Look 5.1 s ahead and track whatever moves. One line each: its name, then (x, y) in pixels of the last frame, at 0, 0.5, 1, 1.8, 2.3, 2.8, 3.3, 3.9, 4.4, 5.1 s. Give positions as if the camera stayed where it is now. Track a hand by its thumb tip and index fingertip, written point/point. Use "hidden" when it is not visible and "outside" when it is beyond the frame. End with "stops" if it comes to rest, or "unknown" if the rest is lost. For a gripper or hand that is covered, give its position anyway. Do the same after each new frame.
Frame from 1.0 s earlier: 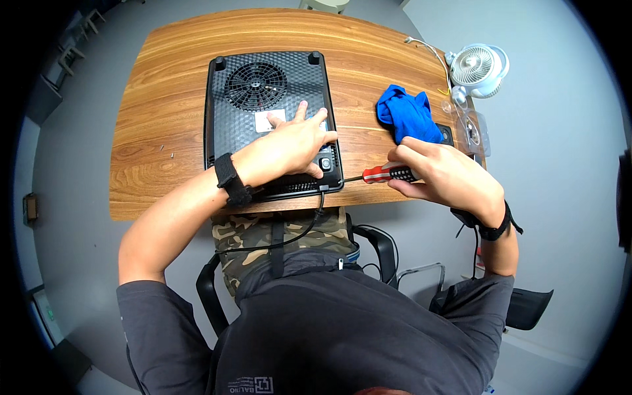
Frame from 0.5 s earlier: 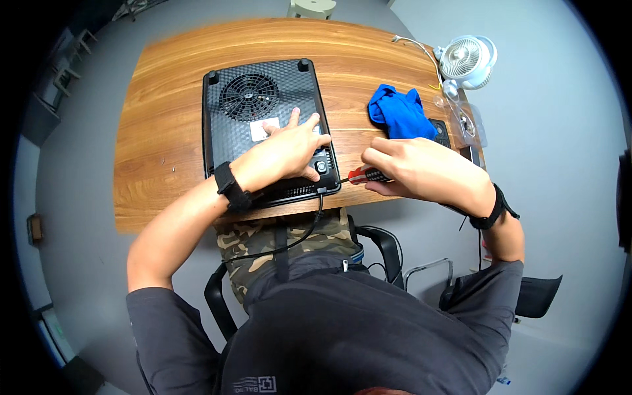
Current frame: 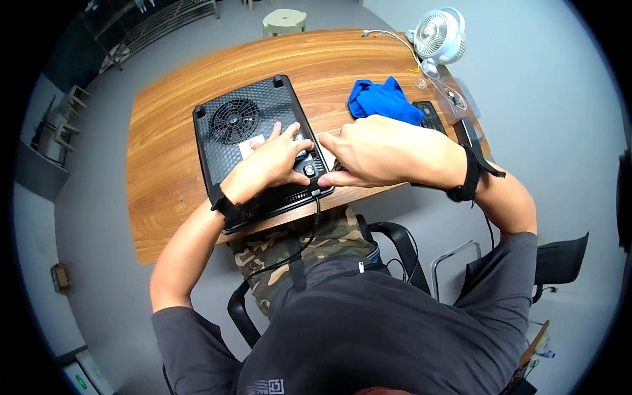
red and black screwdriver: (336, 168) (333, 171) (336, 173) hidden hidden hidden hidden hidden (328, 158) (320, 164)
left hand: (305, 185)/(312, 144) (300, 180)/(310, 142) (304, 182)/(309, 142) (299, 183)/(306, 141) (299, 183)/(305, 139) (302, 186)/(310, 140) (303, 186)/(312, 142) (336, 183)/(337, 156) (341, 176)/(337, 158) (340, 180)/(339, 162)
right hand: (333, 179)/(339, 147) (320, 163)/(344, 142) (336, 178)/(311, 147) (325, 167)/(321, 141) (318, 160)/(329, 149) (327, 162)/(331, 144) (326, 159)/(340, 147) (328, 153)/(336, 145) (344, 153)/(339, 138) (333, 162)/(352, 150)

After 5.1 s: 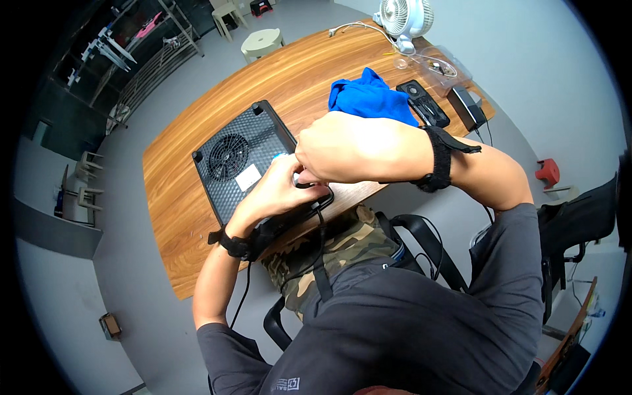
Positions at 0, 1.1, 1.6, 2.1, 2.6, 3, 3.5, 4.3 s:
red and black screwdriver: (302, 182) (307, 181) (302, 175) (304, 175) (274, 165) (253, 179) (262, 181) (261, 187)
small silver screw: (201, 236) (201, 236) (201, 236) (201, 236) (201, 236) hidden hidden (225, 208)
left hand: (327, 190)/(324, 172) (329, 186)/(324, 169) (326, 187)/(319, 173) (328, 185)/(325, 171) (286, 170)/(275, 153) (196, 228)/(196, 223) (206, 235)/(205, 232) (225, 210)/(223, 205)
right hand: (309, 178)/(327, 160) (316, 166)/(316, 155) (319, 180)/(322, 165) (316, 183)/(331, 164) (280, 176)/(286, 146) (265, 177)/(269, 161) (273, 178)/(276, 170) (270, 182)/(276, 175)

